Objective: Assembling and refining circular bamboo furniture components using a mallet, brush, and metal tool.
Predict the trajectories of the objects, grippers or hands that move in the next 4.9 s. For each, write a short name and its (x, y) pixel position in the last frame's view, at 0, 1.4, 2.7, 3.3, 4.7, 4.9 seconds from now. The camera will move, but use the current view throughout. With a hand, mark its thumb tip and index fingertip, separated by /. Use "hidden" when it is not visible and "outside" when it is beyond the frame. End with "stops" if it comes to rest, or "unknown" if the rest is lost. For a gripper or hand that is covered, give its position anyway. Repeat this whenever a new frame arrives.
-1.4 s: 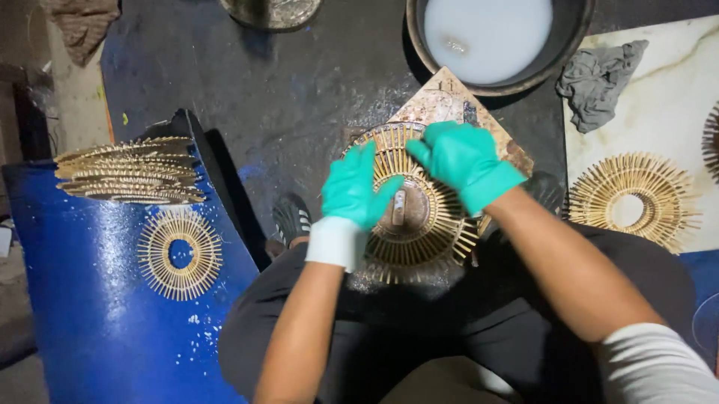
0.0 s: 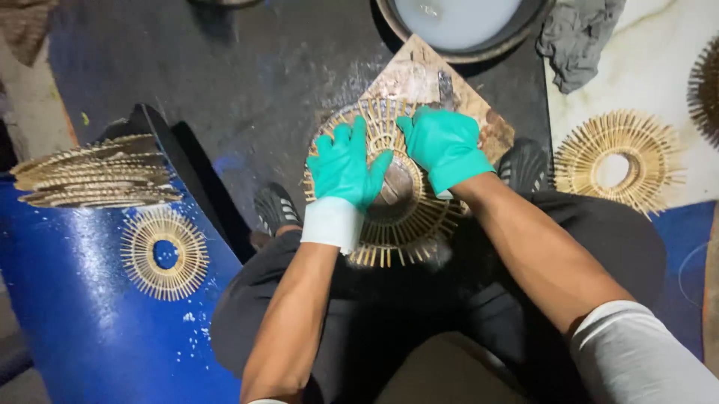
round wooden jig with center hub: (392, 189) (389, 184) (387, 189) (389, 189) (377, 171) (379, 176)
long dark metal blade tool: hidden hidden hidden hidden (494, 163) (443, 194)
left hand: (389, 156)/(356, 119) (346, 172)/(322, 141) (338, 172)/(315, 143) (385, 201)/(332, 154) (381, 192)/(360, 149) (385, 194)/(365, 149)
right hand: (401, 124)/(420, 133) (466, 81)/(478, 103) (450, 85)/(462, 111) (463, 123)/(475, 128) (475, 168)/(478, 169) (428, 202)/(423, 196)

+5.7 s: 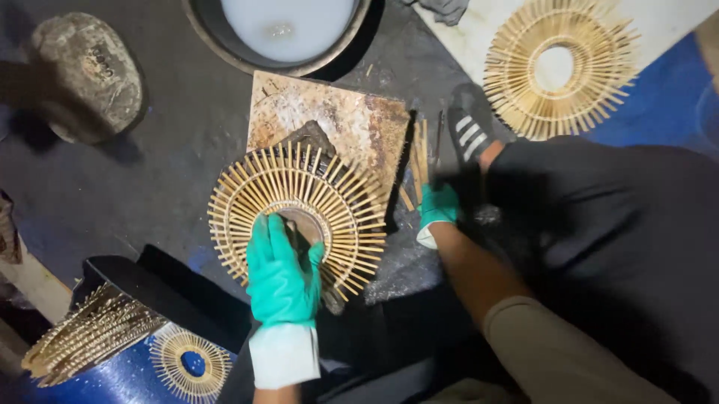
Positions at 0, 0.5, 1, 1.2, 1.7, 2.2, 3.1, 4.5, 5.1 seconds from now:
bamboo sunburst ring frame: (297, 224) (298, 222) (297, 226) (299, 227) (298, 216) (302, 212) (306, 251) (273, 225) (273, 232)
round wooden jig with center hub: (299, 230) (302, 227) (302, 231) (305, 230) (304, 222) (311, 215) hidden (281, 224) (284, 226)
long dark metal blade tool: (438, 168) (438, 168) (438, 168) (435, 171) (437, 167) (437, 156) (432, 121) (364, 123) (389, 203)
thin flat bamboo stick: (424, 157) (424, 157) (424, 157) (424, 157) (425, 157) (425, 151) (406, 188) (381, 153) (292, 258)
left hand: (320, 246)/(272, 218) (325, 242)/(274, 215) (324, 245)/(274, 220) (326, 243)/(277, 216) (327, 237)/(275, 212) (332, 228)/(281, 202) (341, 228)/(298, 204) (295, 240)/(251, 216) (305, 245)/(266, 219)
right hand: (424, 182)/(428, 188) (421, 180)/(432, 185) (422, 184)/(429, 189) (424, 189)/(427, 190) (421, 174)/(431, 178) (424, 179)/(428, 182) (411, 172)/(419, 171) (360, 160)/(392, 146) (296, 247)/(293, 237)

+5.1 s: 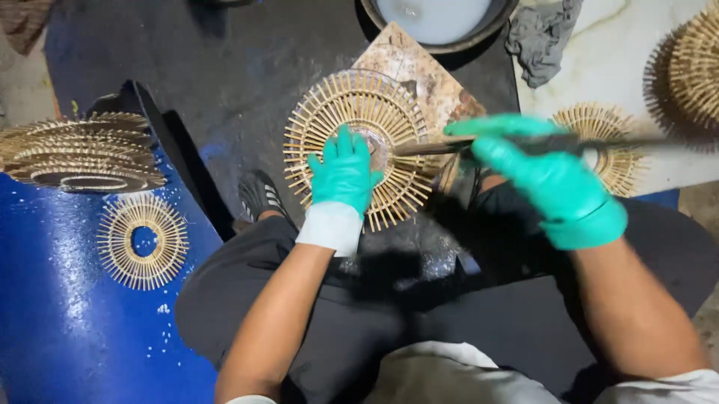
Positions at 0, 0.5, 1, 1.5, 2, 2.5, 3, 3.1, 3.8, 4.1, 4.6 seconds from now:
long dark metal blade tool: (545, 144) (539, 183) (544, 107) (486, 110) (513, 226) (486, 258) (506, 189) (517, 125) (491, 233) (478, 268) (467, 246)
thin flat bamboo stick: (461, 146) (441, 177) (454, 150) (465, 138) (473, 181) (453, 227) (458, 184) (481, 149) (459, 211) (443, 222) (437, 240)
left hand: (380, 175)/(358, 138) (379, 173)/(357, 135) (369, 177)/(358, 136) (376, 174)/(362, 136) (377, 173)/(363, 134) (376, 177)/(365, 137) (362, 177)/(366, 140) (375, 173)/(357, 129) stops
right hand: (482, 134)/(463, 133) (451, 172)/(436, 164) (470, 137)/(470, 132) (456, 134)/(484, 127) (493, 185)/(477, 204) (468, 232)/(461, 249) (482, 179)/(498, 143) (484, 146)/(493, 144) (478, 208)/(466, 184) (468, 215)/(464, 192) (454, 221)/(444, 196)

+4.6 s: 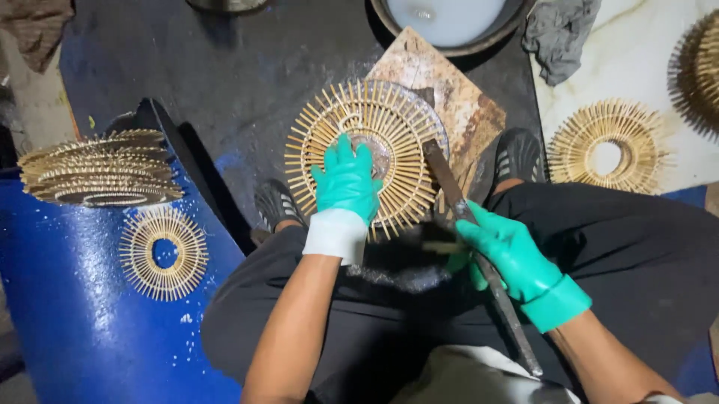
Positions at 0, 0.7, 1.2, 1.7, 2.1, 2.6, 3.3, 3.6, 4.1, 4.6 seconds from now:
bamboo sunburst ring frame: (363, 158) (363, 149) (363, 142) (366, 145) (368, 141) (365, 139) (365, 141) (375, 144) stops
round wooden jig with center hub: (373, 156) (371, 150) (372, 142) (375, 143) (378, 140) (376, 138) (376, 140) (383, 142) stops
long dark metal blade tool: (477, 252) (484, 109) (505, 107) (494, 113) (501, 134) (478, 251) (497, 232) (535, 121) (504, 124) (491, 259)
thin flat bamboo stick: (447, 247) (478, 139) (493, 126) (494, 136) (471, 145) (444, 245) (454, 232) (514, 146) (490, 148) (495, 144)
left hand: (378, 181)/(362, 144) (381, 177)/(353, 129) (385, 169)/(349, 125) (383, 168)/(364, 129) (387, 167)/(368, 128) (386, 169)/(370, 133) (386, 172)/(372, 132) (394, 169)/(369, 122) (392, 170)/(372, 127) (391, 168)/(372, 128)
right hand: (463, 228)/(453, 203) (460, 139)/(485, 121) (480, 124)/(515, 119) (473, 136)/(499, 118) (481, 135)/(490, 119) (485, 218)/(463, 205) (495, 211)/(489, 179) (498, 142)/(512, 137) (476, 142)/(495, 134) (484, 225)/(472, 200)

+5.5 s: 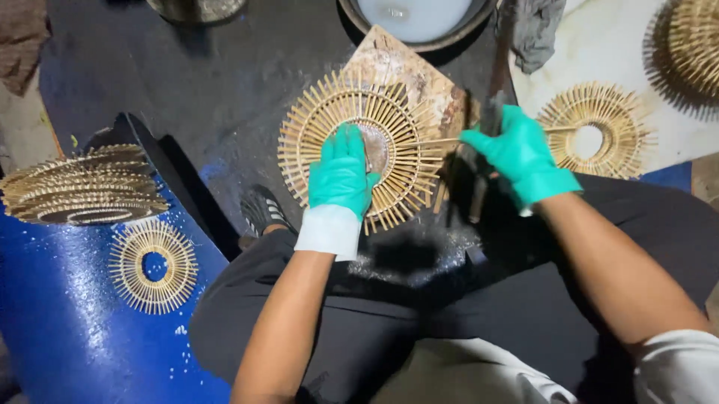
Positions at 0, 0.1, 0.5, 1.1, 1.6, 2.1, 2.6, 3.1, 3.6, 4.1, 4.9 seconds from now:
bamboo sunburst ring frame: (361, 150) (361, 150) (359, 154) (345, 148) (351, 158) (355, 161) (357, 153) (354, 157) (352, 158) (350, 162) (349, 167)
round wooden jig with center hub: (371, 149) (372, 149) (371, 153) (363, 146) (370, 158) (369, 163) (370, 155) (362, 154) (359, 156) (359, 161) (360, 164)
long dark metal blade tool: (492, 110) (482, 112) (546, 106) (509, 195) (516, 202) (527, 209) (530, 218) (508, 110) (465, 120) (478, 252) (480, 258)
thin flat bamboo stick: (483, 137) (480, 139) (468, 144) (424, 180) (442, 181) (441, 190) (437, 197) (478, 141) (460, 143) (455, 217) (461, 233)
left hand: (375, 177)/(350, 129) (374, 178)/(351, 129) (375, 179)/(354, 135) (368, 180)/(352, 132) (365, 191)/(359, 140) (362, 188)/(363, 142) (368, 185)/(364, 144) (365, 185)/(345, 141) (365, 187)/(349, 146) stops
right hand: (464, 136)/(488, 122) (457, 139)/(482, 132) (479, 145)/(500, 132) (441, 184)/(431, 173) (454, 194)/(439, 172) (451, 189)/(441, 172) (448, 199)/(443, 187) (466, 139)/(486, 136) (441, 144)/(476, 134) (465, 222)/(440, 219) (459, 225)/(435, 225)

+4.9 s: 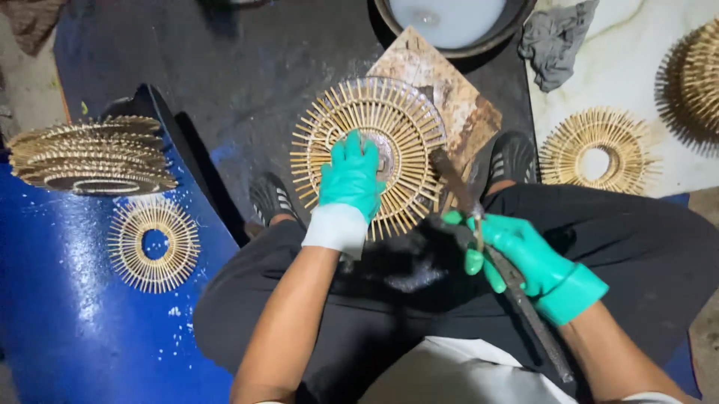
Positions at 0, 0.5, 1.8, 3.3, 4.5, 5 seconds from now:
bamboo sunburst ring frame: (367, 158) (370, 152) (368, 154) (373, 142) (371, 141) (379, 145)
round wooden jig with center hub: (379, 156) (376, 152) (377, 151) (380, 141) (379, 140) (385, 144)
long dark metal blade tool: (497, 260) (494, 112) (477, 236) (486, 115) (469, 232) (516, 119)
thin flat bamboo stick: (479, 233) (491, 129) (451, 203) (490, 130) (448, 229) (503, 138)
left hand: (381, 182)/(370, 140) (383, 179)/(354, 133) (385, 179)/(357, 133) (388, 168)/(366, 124) (390, 164)/(367, 127) (395, 171)/(367, 123)
right hand: (479, 225)/(451, 223) (472, 132)/(500, 112) (462, 209)/(448, 191) (467, 131)/(498, 93) (463, 211)/(451, 201) (487, 137)/(529, 81)

